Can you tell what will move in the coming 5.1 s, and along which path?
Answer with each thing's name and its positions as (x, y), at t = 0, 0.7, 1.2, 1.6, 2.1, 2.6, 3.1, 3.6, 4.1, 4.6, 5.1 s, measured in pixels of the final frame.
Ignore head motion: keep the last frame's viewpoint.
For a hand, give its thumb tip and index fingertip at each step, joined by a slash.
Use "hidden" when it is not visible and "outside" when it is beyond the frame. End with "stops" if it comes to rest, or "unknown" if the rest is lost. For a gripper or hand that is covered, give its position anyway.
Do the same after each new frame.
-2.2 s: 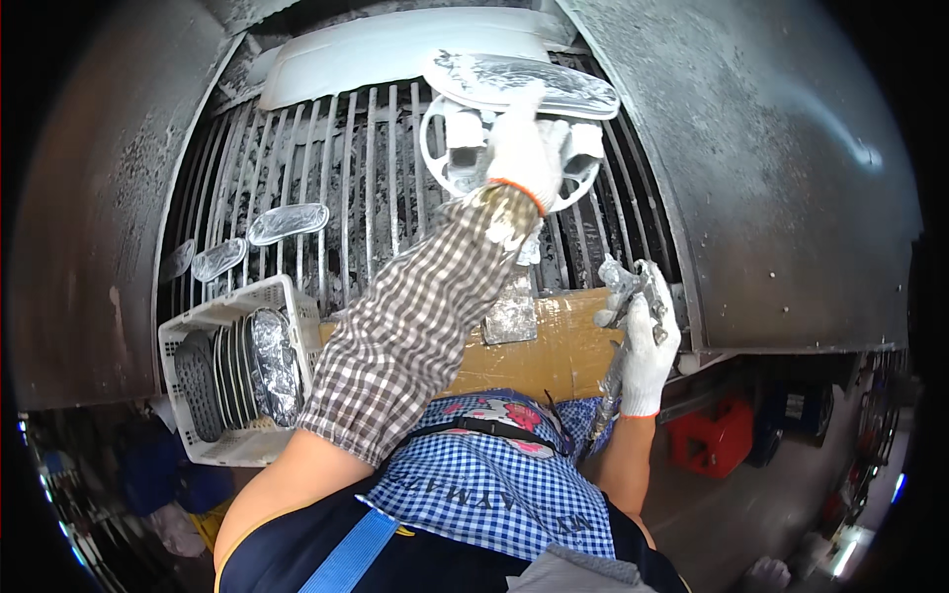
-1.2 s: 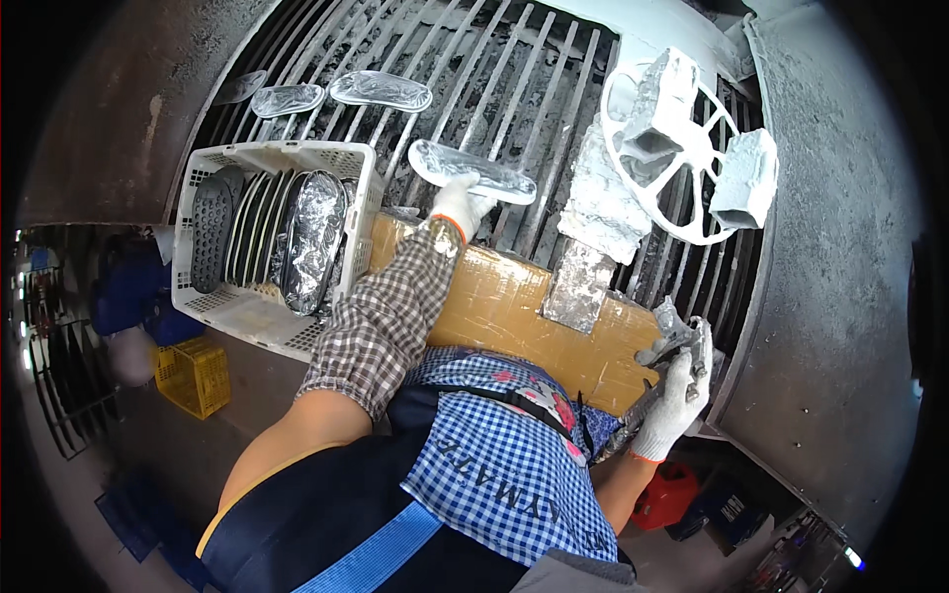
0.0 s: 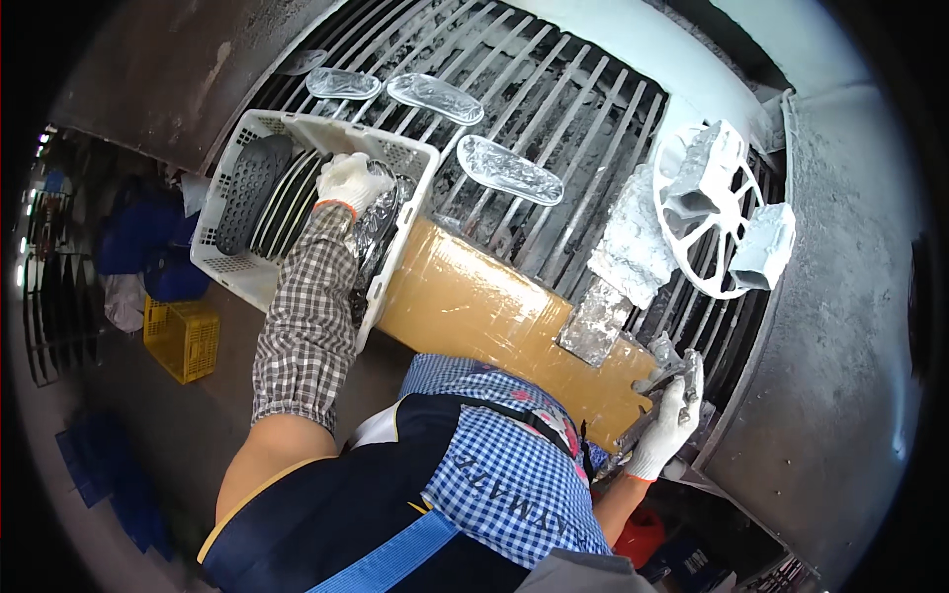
film-covered shoe sole: (371, 227) (319, 122) (739, 139) (782, 190) (764, 182) (777, 196) stops
metal spray gun: (676, 368) (676, 368) (683, 377) (683, 383) (682, 385) (681, 382) (680, 382) (728, 366) (788, 300) (786, 304) (787, 322)
left hand: (387, 182)/(361, 163) (249, 82)/(253, 31) (643, 46)/(644, 21) (739, 110)/(737, 87) (726, 118)/(713, 83) (762, 228)/(771, 193) (739, 192)/(769, 195) (638, 174)/(629, 134) (646, 245)/(669, 230) (649, 257)/(668, 241) (655, 262)/(674, 246)
right hand: (676, 380)/(689, 356) (676, 377)/(688, 353) (674, 385)/(696, 363) (672, 392)/(690, 371) (673, 393)/(690, 372) (669, 393)/(688, 371) (668, 391)/(689, 369) (719, 382)/(737, 347) (773, 327)/(796, 284) (782, 319)/(795, 287) (775, 330)/(797, 308)

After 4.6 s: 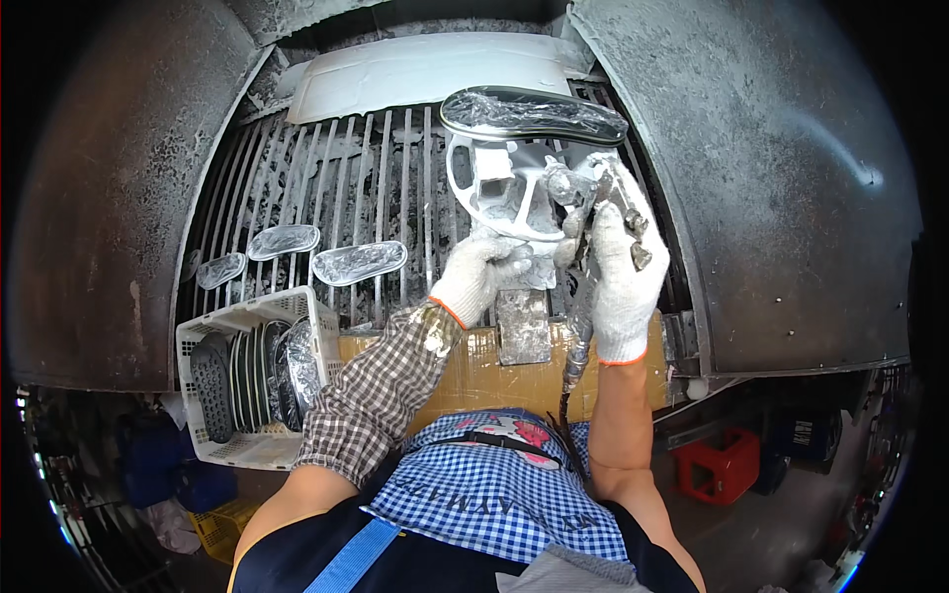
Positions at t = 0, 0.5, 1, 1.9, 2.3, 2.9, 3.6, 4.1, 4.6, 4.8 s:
film-covered shoe sole: (532, 114) (533, 115) (536, 116) (539, 116) (541, 114) (549, 116) (555, 118) (558, 120) (556, 121) (550, 118)
metal spray gun: (598, 193) (624, 203) (640, 204) (673, 212) (695, 218) (697, 254) (696, 254) (655, 237) (665, 216) (673, 215)
left hand: (503, 249)/(517, 223) (509, 250)/(523, 224) (513, 250)/(524, 221) (502, 245)/(517, 224) (478, 237)/(494, 216) (488, 239)/(501, 234) (450, 219)/(470, 207) (428, 189)/(443, 187) (415, 173)/(425, 175) (408, 168)/(418, 167)
right hand: (598, 208)/(599, 171) (611, 221)/(628, 182) (634, 221)/(643, 186) (677, 222)/(683, 191) (698, 229)/(706, 199) (710, 267)/(713, 231) (706, 269)/(704, 230) (661, 255)/(660, 216) (671, 228)/(669, 194) (683, 224)/(682, 191)

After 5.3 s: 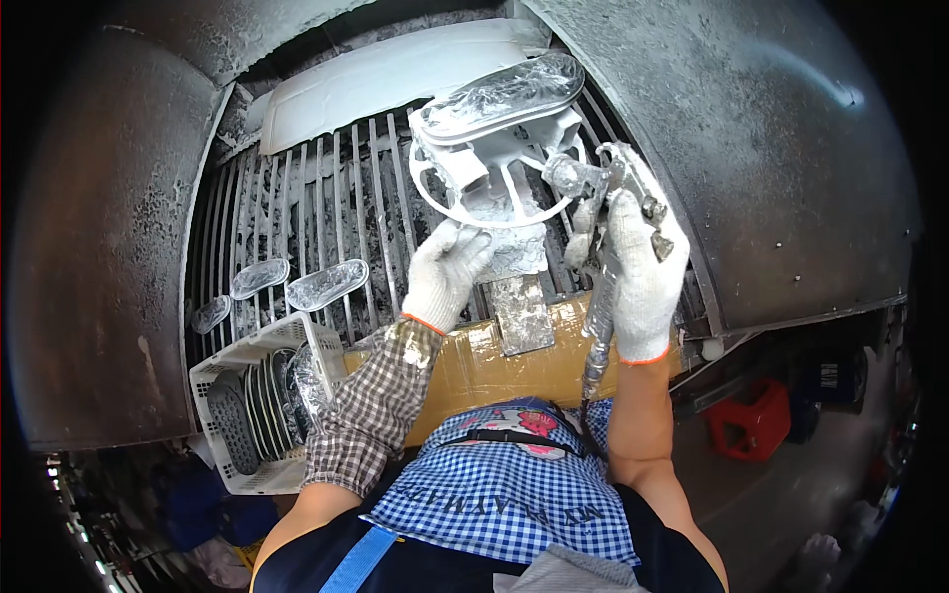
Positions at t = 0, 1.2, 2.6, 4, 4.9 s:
film-covered shoe sole: (498, 96) (509, 101) (514, 111) (485, 104) (487, 99)
metal spray gun: (607, 181) (680, 180) (690, 231) (655, 180) (646, 243)
left hand: (446, 230)/(462, 219) (405, 215)/(422, 202) (456, 232)/(472, 209) (446, 232)/(460, 217) (502, 139)/(504, 132)
right hand: (617, 199)/(611, 160) (693, 187)/(688, 156) (710, 251)/(701, 208) (663, 193)/(662, 160) (650, 255)/(651, 221)

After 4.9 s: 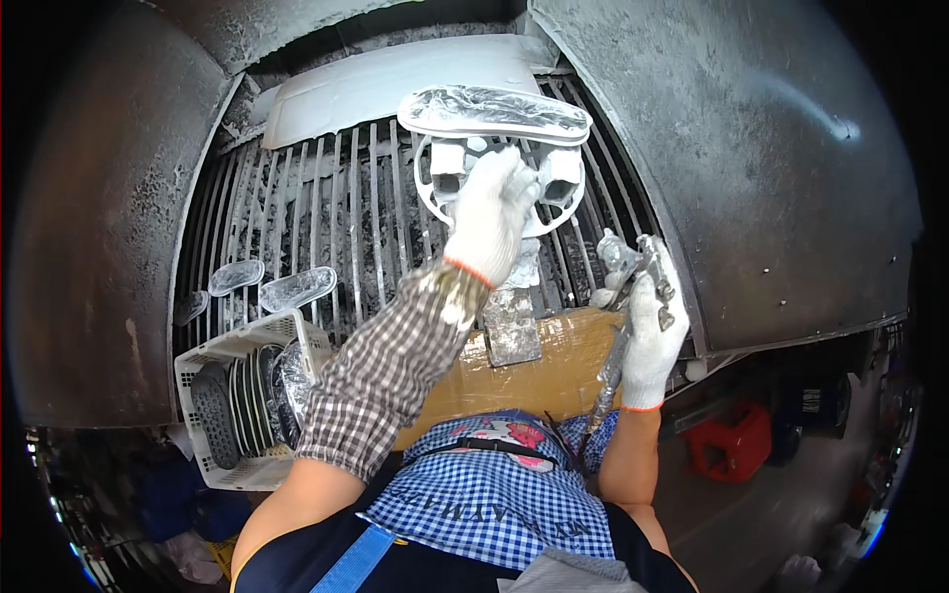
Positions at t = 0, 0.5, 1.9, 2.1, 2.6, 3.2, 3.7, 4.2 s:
film-covered shoe sole: (494, 113) (463, 112) (357, 240) stops
film-covered shoe sole: hidden (294, 395) (294, 395) (301, 393) (315, 389) (204, 331) (445, 289) (513, 274)
metal spray gun: (639, 262) (610, 288) (583, 297) (573, 297) (583, 299) (576, 305) (558, 323) (545, 318)
left hand: (506, 153)/(507, 147) (477, 112)/(482, 109) (349, 263)/(361, 256) (275, 303)/(277, 301) (310, 351)/(294, 338) (171, 350)/(150, 325) (399, 312)/(399, 281) (452, 298)/(478, 270)
right hand: (642, 274)/(645, 241) (614, 298)/(617, 261) (592, 309)/(593, 277) (584, 308)/(586, 276) (590, 311)/(591, 278) (574, 312)/(583, 281) (544, 339)/(561, 293) (533, 336)/(558, 281)

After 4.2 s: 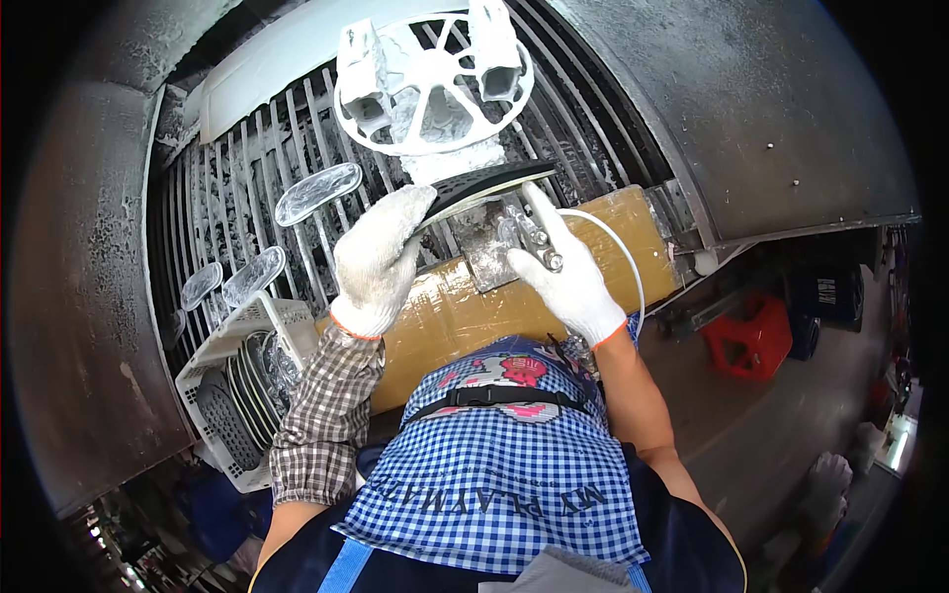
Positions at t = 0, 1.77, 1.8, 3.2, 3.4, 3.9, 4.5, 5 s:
film-covered shoe sole: (472, 190) (401, 3) (401, 3) (419, 18) stops
metal spray gun: (523, 233) (594, 225) (594, 224) (517, 142) (415, 84) (470, 69) (539, 60) (587, 61)
left hand: (409, 234)/(428, 194) (308, 10)/outside (310, 10)/outside (404, 167)/(413, 152) (421, 162)/(430, 140) (438, 162)/(453, 142) (429, 163)/(445, 147) (419, 163)/(435, 147)
right hand: (514, 257)/(531, 187) (578, 236)/(596, 190) (578, 236)/(596, 189) (518, 181)/(517, 105) (433, 137)/(432, 45) (477, 96)/(483, 38) (538, 84)/(542, 31) (591, 79)/(594, 33)

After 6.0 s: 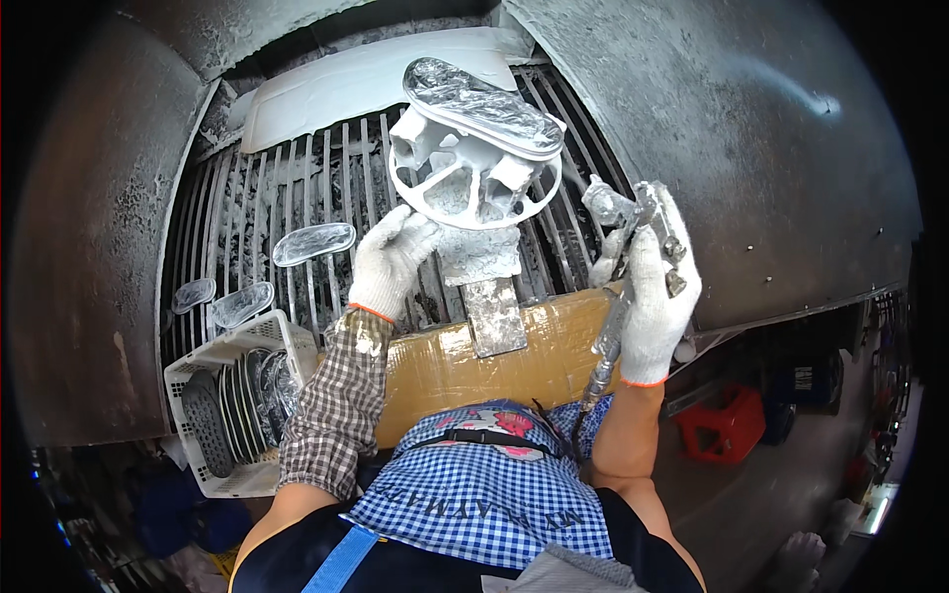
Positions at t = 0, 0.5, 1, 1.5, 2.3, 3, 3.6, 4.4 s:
metal spray gun: (635, 213) (638, 224) (624, 208) (587, 179) (547, 181) (603, 172) (602, 168) (643, 201)
left hand: (393, 221)/(410, 209) (434, 234)/(451, 223) (398, 222)/(421, 205) (369, 204)/(384, 195) (401, 228)/(420, 216) (405, 229)/(431, 208) (395, 225)/(421, 205) (400, 219)/(417, 207)
right hand: (640, 230)/(648, 191) (646, 242)/(649, 200) (630, 223)/(628, 182) (589, 194)/(590, 157) (556, 201)/(556, 154) (600, 186)/(608, 151) (601, 181)/(608, 146) (648, 219)/(657, 180)

